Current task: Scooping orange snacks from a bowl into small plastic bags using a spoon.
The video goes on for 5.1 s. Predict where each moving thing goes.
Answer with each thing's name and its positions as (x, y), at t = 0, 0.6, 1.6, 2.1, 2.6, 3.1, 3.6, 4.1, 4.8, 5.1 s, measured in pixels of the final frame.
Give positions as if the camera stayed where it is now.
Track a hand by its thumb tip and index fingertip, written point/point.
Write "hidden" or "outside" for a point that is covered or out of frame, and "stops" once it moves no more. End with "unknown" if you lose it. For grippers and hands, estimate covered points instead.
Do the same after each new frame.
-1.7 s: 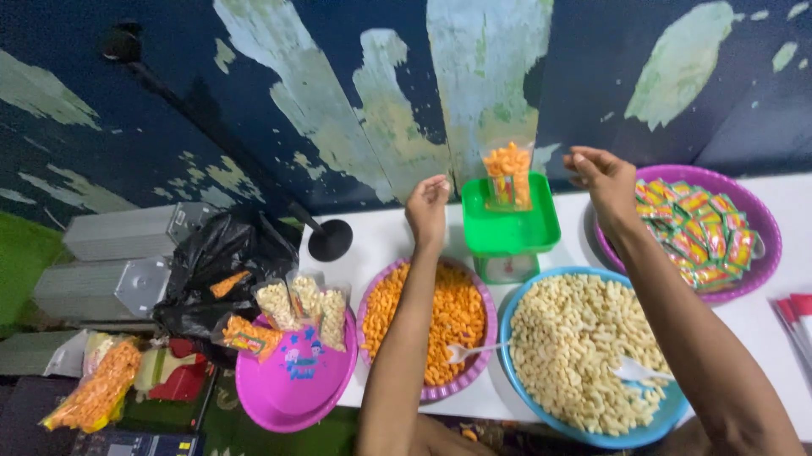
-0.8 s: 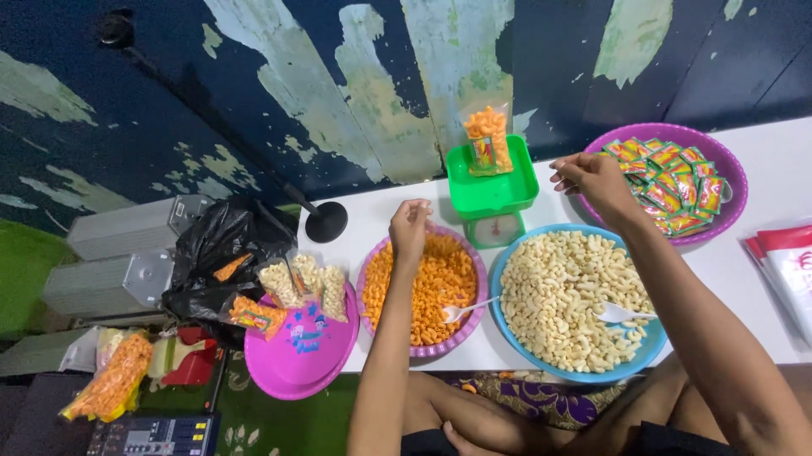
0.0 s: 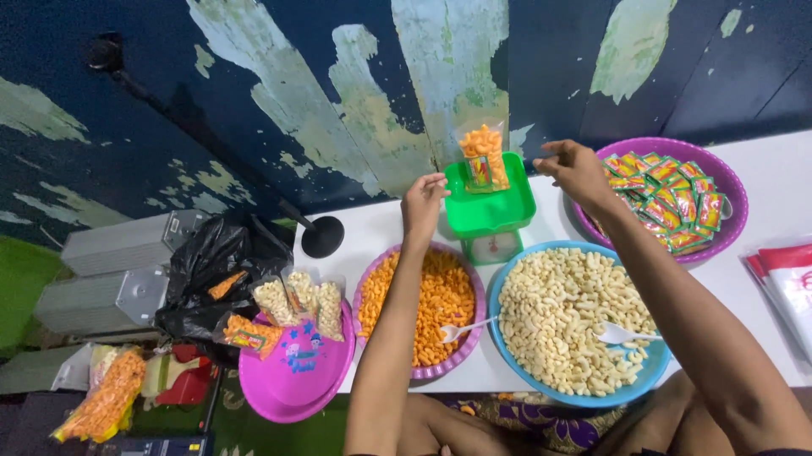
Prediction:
filled bag of orange snacks: (483, 157) (483, 157) (481, 156) (482, 155) (463, 172) (356, 259) (213, 374) (192, 407) (201, 383) (200, 383)
left hand: (443, 185)/(445, 177) (459, 175)/(457, 162) (471, 167)/(460, 158) (474, 167)/(461, 155) (460, 183)/(444, 166) (370, 270)/(355, 236) (261, 362)/(245, 338) (236, 396)/(217, 397) (237, 377)/(220, 381) (243, 380)/(219, 383)
right hand: (535, 166)/(544, 152) (517, 163)/(517, 151) (502, 166)/(503, 155) (498, 170)/(503, 160) (481, 185)/(489, 169) (394, 271)/(388, 231) (288, 349)/(273, 322) (261, 362)/(259, 359) (275, 388)/(266, 365) (280, 363)/(270, 362)

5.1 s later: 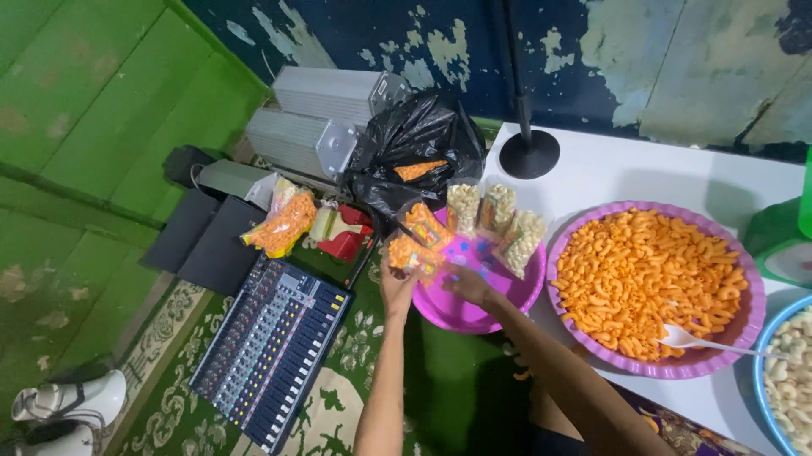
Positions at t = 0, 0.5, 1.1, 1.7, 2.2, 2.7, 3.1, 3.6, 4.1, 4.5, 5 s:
filled bag of orange snacks: (414, 257) (414, 253) (416, 247) (457, 268) stops
left hand: (424, 267)/(398, 258) (427, 268)/(402, 257) (424, 268)/(402, 262) (406, 267)/(388, 261) (475, 295)/(485, 310) (772, 341)/(762, 344) outside outside outside outside outside
right hand: (455, 267)/(443, 260) (451, 282)/(443, 265) (453, 275)/(446, 262) (483, 266)/(476, 248) (628, 290)/(617, 309) outside outside outside outside outside outside

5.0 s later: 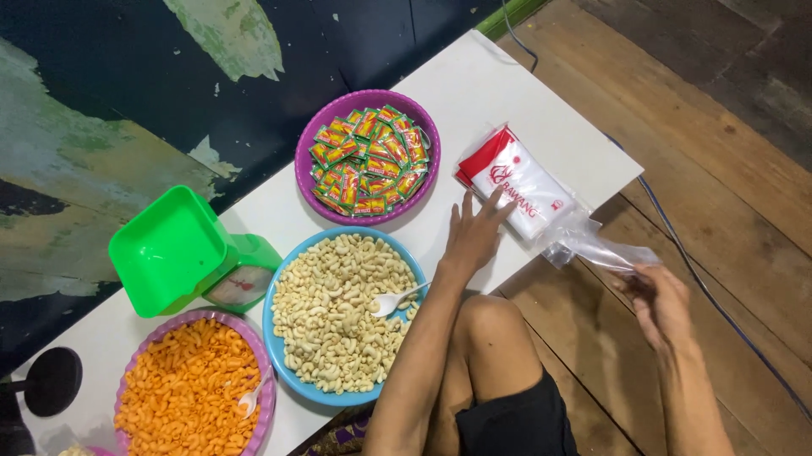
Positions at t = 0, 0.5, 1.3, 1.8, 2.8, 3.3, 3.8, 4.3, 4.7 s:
small clear plastic bag: (606, 253) (608, 256) (333, 360) (310, 367) (261, 412) (285, 424) (292, 428) outside outside
left hand: (492, 233)/(512, 201) (495, 232)/(488, 208) (292, 380)/(303, 378) (243, 426)/(243, 395) (286, 421)/(260, 407) (246, 430)/(254, 428) (283, 427)/(269, 439) outside outside
right hand: (641, 269)/(634, 263) (642, 268)/(623, 249) (372, 327)/(365, 314) (359, 340)/(354, 314) outside/(280, 437) (308, 402)/(302, 401) (316, 383)/(309, 398) (283, 401)/(290, 425) (249, 385)/(275, 353)

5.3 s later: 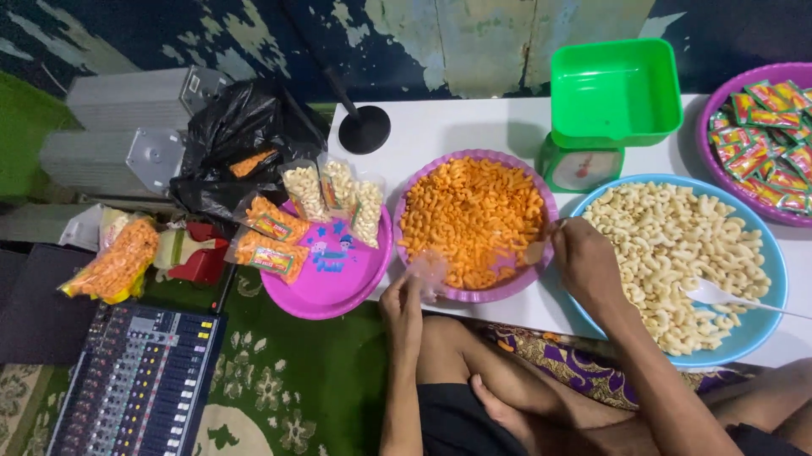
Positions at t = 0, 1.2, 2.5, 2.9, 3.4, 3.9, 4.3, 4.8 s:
small clear plastic bag: (428, 272) (438, 262) (453, 275) (451, 272) (456, 272) (457, 274) (470, 279) (481, 282)
white plastic spoon: (527, 253) (520, 253) (525, 254) (521, 257) (527, 253) (522, 254) (509, 274) (501, 281)
left hand: (421, 273)/(422, 298) (432, 268)/(437, 274) (438, 264)/(437, 268) (441, 267)/(438, 272) (442, 268)/(442, 274) (439, 270)/(441, 275) (460, 266)/(462, 275) (471, 274)/(471, 297)
right hand: (555, 233)/(560, 239) (559, 253)/(542, 249) (564, 250)/(548, 248) (560, 253)/(545, 253) (565, 247)/(550, 249) (569, 247)/(552, 247) (524, 270)/(522, 285) (521, 289)/(505, 276)

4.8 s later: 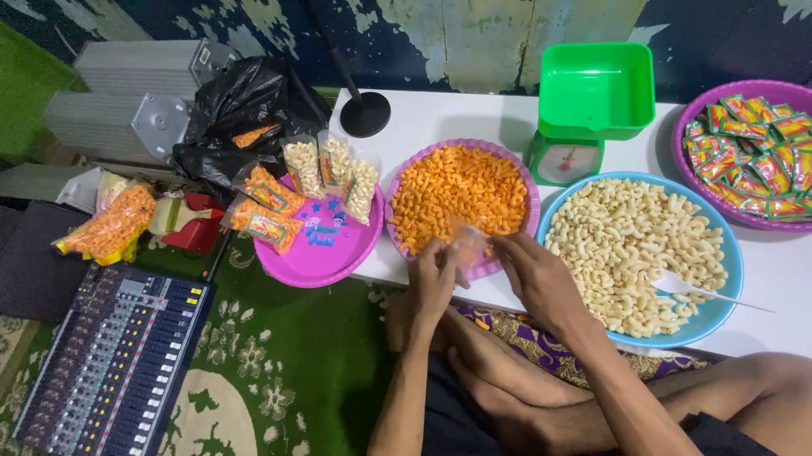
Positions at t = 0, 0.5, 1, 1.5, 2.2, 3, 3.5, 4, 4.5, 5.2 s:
small clear plastic bag: (466, 248) (466, 248) (434, 247) (419, 244) (433, 247) (431, 247) (455, 251) (453, 253) (456, 252) (463, 249)
white plastic spoon: (483, 244) (483, 244) (516, 227) (493, 239) (498, 236) (499, 231) (487, 236) (467, 248) hidden hidden
left hand: (457, 243)/(456, 266) (453, 255)/(448, 273) (415, 241)/(420, 250) (403, 240)/(411, 251) (421, 241)/(424, 239) (414, 240)/(423, 246) (435, 239)/(442, 249) (450, 248)/(447, 262) (447, 252)/(448, 269) (453, 251)/(454, 258)
right hand: (502, 252)/(488, 240) (499, 254)/(490, 248) (559, 221)/(538, 232) (495, 231)/(491, 258) (534, 227)/(522, 238) (537, 224)/(522, 231) (497, 230)/(493, 246) (485, 255)/(469, 244) (482, 262)/(471, 253) (491, 279)/(480, 258)

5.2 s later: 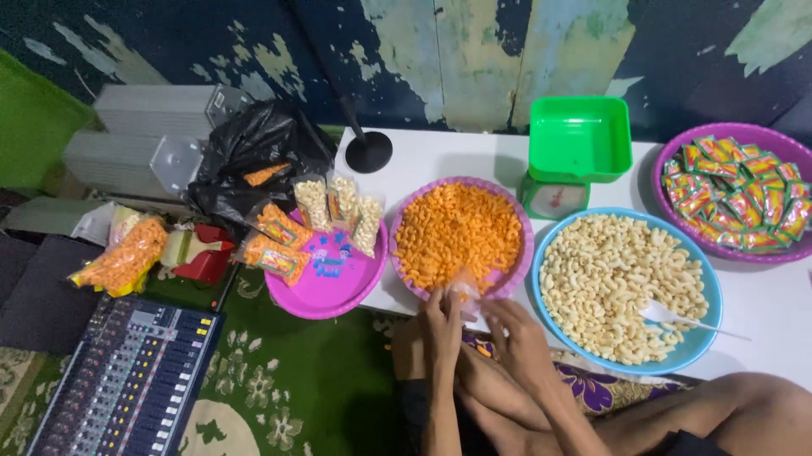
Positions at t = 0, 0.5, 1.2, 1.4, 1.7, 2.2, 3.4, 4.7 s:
small clear plastic bag: (463, 294) (460, 300) (454, 295) (436, 286) (423, 289) (429, 284) (451, 290) (456, 294)
white plastic spoon: hidden hidden (515, 276) (498, 270) (484, 280) (500, 279) (493, 283) (472, 291)
left hand: (453, 295)/(455, 301) (449, 305)/(451, 310) (439, 291)/(444, 304) (422, 284)/(430, 288) (411, 287)/(414, 281) (411, 275)/(425, 286) (436, 285)/(441, 289) (444, 290)/(448, 305)
right hand: (489, 322)/(478, 302) (486, 321)/(479, 302) (536, 271)/(531, 273) (508, 269)/(499, 285) (481, 276)/(480, 303) (527, 275)/(515, 282) (519, 273)/(510, 287) (481, 307)/(469, 294)

